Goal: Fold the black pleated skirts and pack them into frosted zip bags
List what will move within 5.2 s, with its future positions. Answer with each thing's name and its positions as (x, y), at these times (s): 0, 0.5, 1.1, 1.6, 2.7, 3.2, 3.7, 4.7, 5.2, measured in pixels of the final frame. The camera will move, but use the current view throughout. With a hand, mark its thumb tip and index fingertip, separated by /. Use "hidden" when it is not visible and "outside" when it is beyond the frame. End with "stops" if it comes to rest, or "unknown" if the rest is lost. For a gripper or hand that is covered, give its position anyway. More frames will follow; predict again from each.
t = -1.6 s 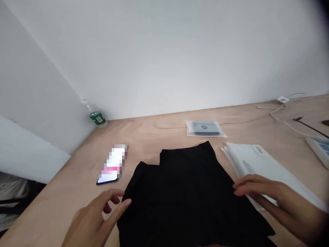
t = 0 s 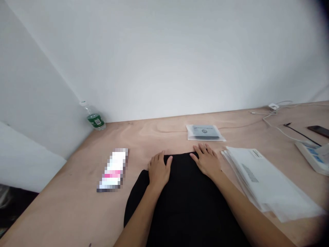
frosted ROCKBROS zip bag: (205, 132) (205, 131) (195, 195) (205, 215) (194, 190) (212, 180) (264, 177) (263, 173) (263, 173)
small black skirt: (205, 132) (205, 131) (193, 199) (204, 219) (197, 191) (180, 178) (188, 196) (197, 202) (198, 192)
left hand: (171, 157)/(165, 152) (173, 159)/(167, 153) (165, 158)/(169, 167) (182, 174)/(179, 188) (174, 184)/(173, 174) (178, 184)/(177, 184) (165, 199)/(174, 201) (175, 218)/(183, 208) (176, 211)/(183, 194)
right hand: (192, 155)/(194, 148) (201, 129)/(199, 129) (210, 173)/(211, 168) (182, 174)/(186, 181) (204, 177)/(198, 172) (233, 161)/(226, 164) (258, 157)/(265, 152) (232, 199)/(226, 176) (227, 182)/(217, 171)

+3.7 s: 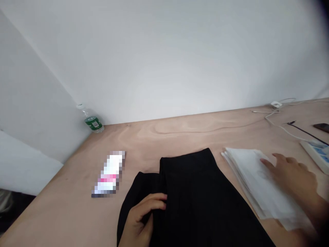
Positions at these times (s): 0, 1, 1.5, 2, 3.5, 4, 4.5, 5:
small black skirt: (184, 202) (195, 208) (196, 197) (180, 199) (187, 214) (184, 199) (181, 189) (184, 189)
black pleated skirt: (211, 202) (211, 202) (211, 202) (211, 202) (211, 202) (187, 163) (183, 154) (183, 155)
left hand: (159, 205)/(167, 208) (170, 227)/(179, 216) (170, 219)/(177, 201) (147, 201)/(145, 182) (122, 219)/(121, 199) (144, 190)/(133, 181) (144, 172)/(138, 163) (174, 245)/(177, 220)
right hand: (260, 159)/(267, 153) (232, 204)/(226, 179) (226, 186)/(216, 174) (210, 167)/(210, 157) (249, 200)/(239, 199) (219, 184)/(223, 164) (210, 169)/(211, 152) (230, 200)/(222, 170)

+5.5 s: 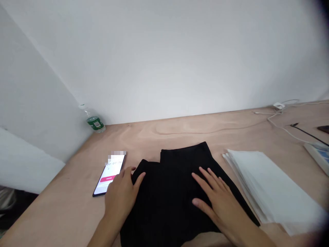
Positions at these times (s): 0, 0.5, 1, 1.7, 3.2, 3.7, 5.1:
small black skirt: (180, 196) (178, 193) (184, 195) (184, 195) (184, 195) (184, 195) (190, 190)
left hand: (140, 174)/(134, 171) (142, 166)/(138, 158) (171, 173)/(172, 158) (170, 162)/(170, 152) (169, 233)/(178, 209) (159, 222)/(159, 191) (162, 179)/(167, 177)
right hand: (197, 198)/(194, 174) (191, 204)/(190, 177) (188, 173)/(186, 158) (191, 155)/(198, 143) (229, 196)/(229, 173) (221, 194)/(221, 171) (216, 161)/(212, 156)

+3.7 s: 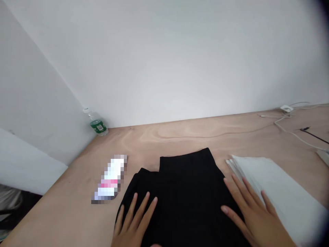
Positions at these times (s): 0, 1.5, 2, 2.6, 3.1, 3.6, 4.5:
small black skirt: (186, 202) (191, 198) (187, 211) (183, 213) (182, 213) (172, 210) (177, 209)
left hand: (158, 233)/(158, 199) (162, 186)/(167, 183) outside (131, 206)/(131, 197) (136, 196)/(129, 184) (119, 220)/(115, 215) (168, 203)/(154, 186)
right hand: (224, 205)/(224, 179) (219, 168)/(214, 162) (236, 224)/(229, 211) (238, 187)/(234, 178) (229, 189)/(229, 172) (157, 246)/(155, 207) (198, 208)/(185, 192)

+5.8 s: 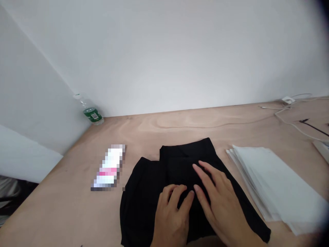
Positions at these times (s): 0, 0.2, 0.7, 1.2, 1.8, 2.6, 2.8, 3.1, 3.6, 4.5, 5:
frosted ROCKBROS zip bag: (271, 177) (271, 177) (271, 177) (270, 175) (262, 174) (187, 165) (173, 142) (162, 150) (160, 147) (173, 153) (184, 160)
small black skirt: (186, 183) (183, 180) (186, 180) (190, 182) (192, 184) (183, 199) (186, 193) (188, 191) (194, 190) (194, 167) (192, 165)
left hand: (184, 202)/(195, 193) (191, 207)/(198, 196) (195, 197)/(187, 166) (197, 198)/(192, 169) (193, 194)/(191, 172) (165, 178)/(173, 169) (152, 169)/(159, 157) (153, 164)/(159, 153) (154, 163)/(159, 150) (177, 187)/(196, 163) (182, 193)/(199, 174)
right hand: (199, 186)/(195, 166) (191, 184)/(186, 165) (188, 187)/(189, 165) (238, 177)/(244, 166) (237, 175)/(240, 166) (205, 203)/(188, 195) (203, 183)/(203, 167) (191, 171)/(195, 166) (206, 181)/(206, 176) (192, 161)/(189, 156) (191, 160)/(178, 163)

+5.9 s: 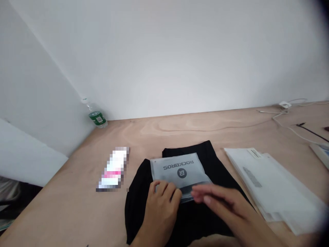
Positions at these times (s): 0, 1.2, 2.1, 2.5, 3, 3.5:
frosted ROCKBROS zip bag: (180, 175) (178, 178) (180, 187) (180, 185) (181, 187) (197, 151)
small black skirt: (181, 178) (178, 180) (180, 188) (180, 186) (181, 188) (199, 150)
left hand: (177, 193)/(180, 199) (147, 204)/(154, 207) (169, 219)/(162, 179) (190, 195)/(178, 166) (174, 189)/(167, 165) (157, 178)/(153, 161)
right hand: (202, 196)/(192, 189) (161, 211)/(161, 215) (200, 208)/(193, 185) (181, 195)/(177, 168) (188, 219)/(175, 187) (211, 134)/(211, 133)

